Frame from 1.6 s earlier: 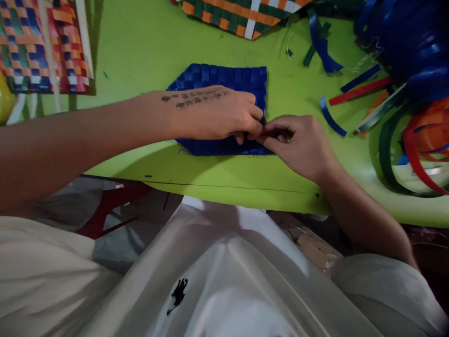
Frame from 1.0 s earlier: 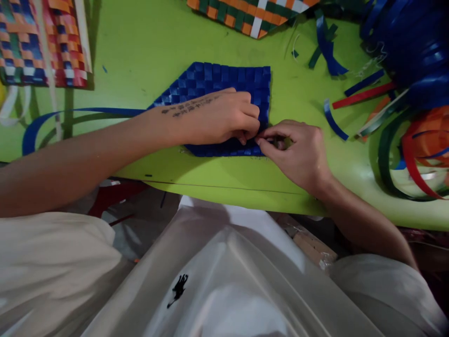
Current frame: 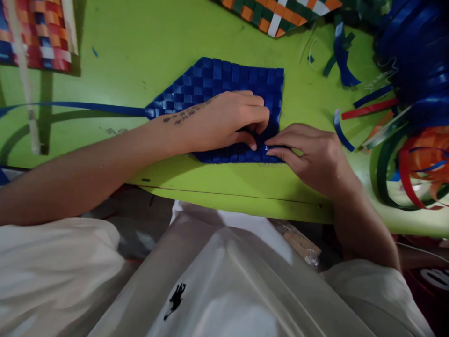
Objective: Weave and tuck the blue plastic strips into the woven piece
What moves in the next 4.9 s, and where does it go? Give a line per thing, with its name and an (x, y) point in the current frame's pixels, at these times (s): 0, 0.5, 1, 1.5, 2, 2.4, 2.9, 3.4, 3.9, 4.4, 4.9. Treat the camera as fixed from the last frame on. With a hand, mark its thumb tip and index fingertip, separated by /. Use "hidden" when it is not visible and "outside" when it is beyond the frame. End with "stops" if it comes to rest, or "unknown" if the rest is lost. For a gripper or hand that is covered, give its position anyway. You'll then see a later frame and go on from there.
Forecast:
blue woven plastic piece: (224, 111) (224, 113) (229, 115) (229, 116) (227, 116) (226, 117) (228, 116) (224, 116) (222, 116) (217, 118) (218, 119)
left hand: (257, 138)/(256, 136) (256, 132)/(259, 143) (252, 132)/(254, 142) (261, 138)/(255, 144) (252, 137)/(251, 146) (256, 137)/(260, 146) (256, 133)/(263, 146) (258, 134)/(261, 144) (260, 133)/(261, 144) (255, 134)/(257, 144) (254, 136)/(256, 144)
right hand: (267, 149)/(258, 153) (274, 138)/(272, 135) (273, 145)/(271, 140) (274, 143)/(266, 150) (269, 143)/(267, 143) (273, 143)/(273, 143) (277, 144)/(283, 121) (268, 145)/(270, 145) (268, 143)/(267, 141) (262, 145)/(264, 142) (260, 148)/(275, 134)

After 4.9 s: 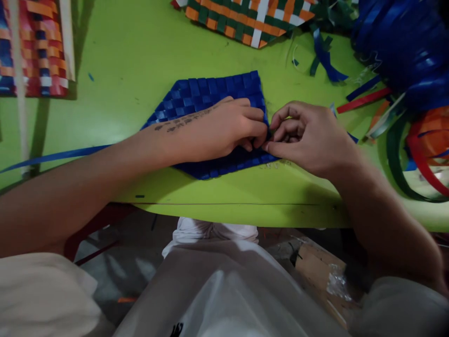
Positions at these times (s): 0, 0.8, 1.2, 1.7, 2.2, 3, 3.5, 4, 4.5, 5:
left hand: (250, 139)/(253, 148) (246, 139)/(253, 128) (239, 133)/(251, 125) (234, 132)/(251, 127) (228, 129)/(249, 128) (228, 129)/(248, 126) (234, 130)/(248, 127) (233, 130)/(247, 127) stops
right hand: (258, 150)/(272, 133) (262, 148)/(265, 135) (261, 144)/(262, 154) (261, 143)/(263, 160) (261, 143)/(271, 151) (258, 143)/(261, 154) (261, 140)/(258, 151) (259, 139)/(254, 151) (263, 140)/(257, 148) (254, 143)/(251, 147)

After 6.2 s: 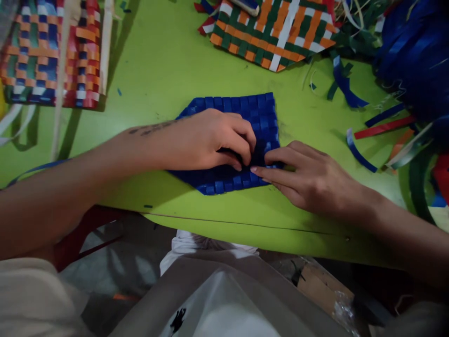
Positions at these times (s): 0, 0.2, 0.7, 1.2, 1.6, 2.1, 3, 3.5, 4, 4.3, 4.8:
left hand: (247, 160)/(249, 170) (249, 162)/(249, 173) (251, 156)/(250, 172) (249, 155)/(244, 175) (257, 156)/(247, 173) (254, 154)/(245, 169) (246, 157)/(242, 171) (244, 157)/(240, 170) (236, 156)/(242, 169) (233, 156)/(242, 170) (240, 162)/(253, 152)
right hand: (274, 175)/(251, 172) (269, 175)/(252, 172) (269, 175)/(257, 174) (271, 174)/(252, 175) (271, 173)/(252, 172) (270, 172)/(257, 175) (265, 179)/(257, 178) (264, 184)/(251, 174) (266, 183)/(249, 175) (267, 181)/(247, 172) (263, 184)/(245, 167)

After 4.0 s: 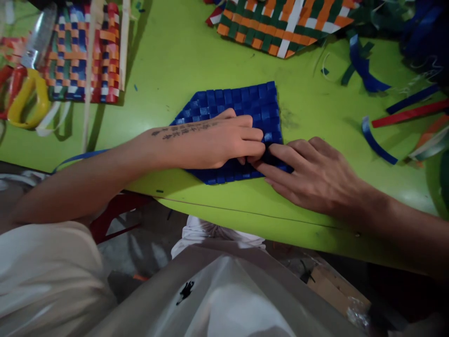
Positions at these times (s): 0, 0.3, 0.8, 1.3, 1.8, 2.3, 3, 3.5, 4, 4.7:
left hand: (241, 147)/(247, 161) (239, 147)/(248, 161) (245, 153)/(259, 143) (247, 154)/(252, 144) (249, 154)/(247, 162) (250, 151)/(247, 162) (244, 150)/(245, 161) (239, 149)/(249, 161) (238, 149)/(247, 161) (237, 149)/(245, 161)

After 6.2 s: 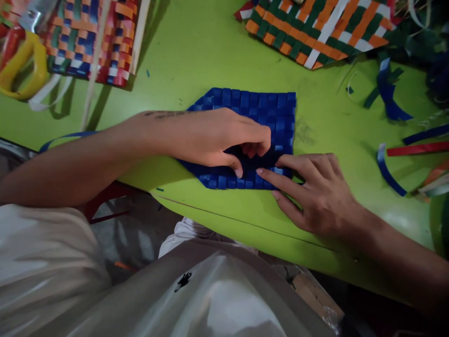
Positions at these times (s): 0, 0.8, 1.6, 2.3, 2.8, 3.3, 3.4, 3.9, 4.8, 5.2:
blue woven plastic piece: (241, 139) (234, 139) (234, 141) (233, 140) (233, 138) (233, 137) (231, 149) (239, 214) (243, 224) (247, 223)
left hand: (249, 168)/(257, 160) (242, 147)/(264, 149) (258, 159)/(254, 174) (252, 155)/(252, 171) (242, 182)/(257, 159) (238, 180)/(259, 162) (235, 186)/(258, 169) (167, 276)/(180, 236) (235, 264)/(231, 238) (233, 272)/(231, 244)
right hand: (276, 190)/(260, 173) (255, 163)/(253, 172) (280, 181)/(282, 171) (279, 186)/(274, 177) (279, 184)/(274, 174) (285, 168)/(292, 181) (281, 179)/(294, 194) (244, 265)/(261, 249) (234, 281)/(237, 255) (237, 265)/(241, 270)

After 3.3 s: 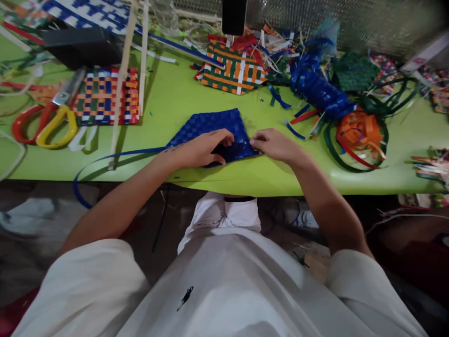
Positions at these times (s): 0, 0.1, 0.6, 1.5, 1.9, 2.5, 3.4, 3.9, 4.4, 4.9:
blue woven plastic piece: (212, 137) (213, 142) (229, 167) (235, 178) (236, 175) (239, 168) (231, 185) (237, 183) stops
left hand: (223, 163)/(231, 146) (223, 167)/(232, 149) (203, 206)/(200, 197) (238, 202)/(232, 199) (239, 205)/(233, 201) (229, 199)/(226, 188) (220, 201)/(221, 188) (217, 207)/(225, 203) (217, 209)/(221, 210) (221, 209)/(226, 205)
right hand: (246, 145)/(252, 150) (246, 150)/(255, 155) (243, 196)/(250, 190) (241, 211)/(240, 211) (241, 208)/(246, 218) (224, 214)/(230, 223) (231, 221)/(225, 218) (226, 214)/(220, 202) (228, 214)/(222, 205) (227, 214)/(220, 209)

